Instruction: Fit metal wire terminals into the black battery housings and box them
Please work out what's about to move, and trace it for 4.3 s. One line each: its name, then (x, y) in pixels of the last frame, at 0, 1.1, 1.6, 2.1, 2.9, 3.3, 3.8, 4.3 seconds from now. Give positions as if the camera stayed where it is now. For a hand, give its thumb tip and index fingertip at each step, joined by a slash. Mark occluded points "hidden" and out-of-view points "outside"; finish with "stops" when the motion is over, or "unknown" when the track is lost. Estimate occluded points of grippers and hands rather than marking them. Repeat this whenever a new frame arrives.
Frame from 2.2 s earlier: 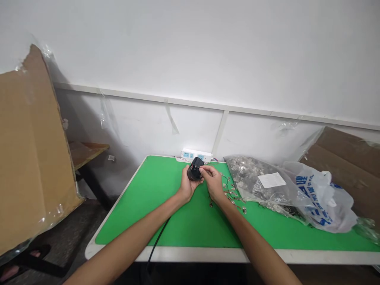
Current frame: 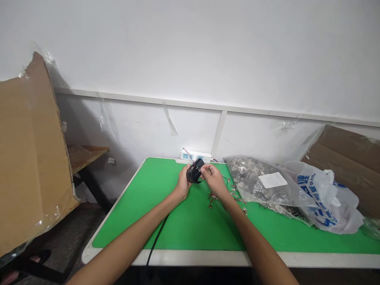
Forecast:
left hand: (191, 163)/(194, 169) (191, 164)/(192, 169) (192, 163)/(194, 170) (191, 164)/(194, 169) (191, 164)/(193, 170) (191, 164)/(194, 170) (193, 163)/(196, 166) (194, 163)/(197, 159)

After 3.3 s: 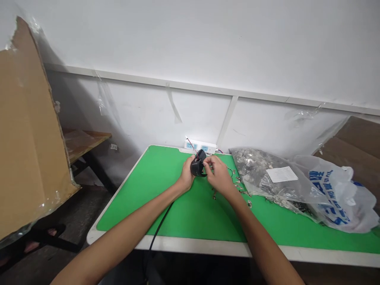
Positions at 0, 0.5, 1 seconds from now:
left hand: (195, 153)/(198, 160) (197, 153)/(199, 156) (199, 152)/(201, 149)

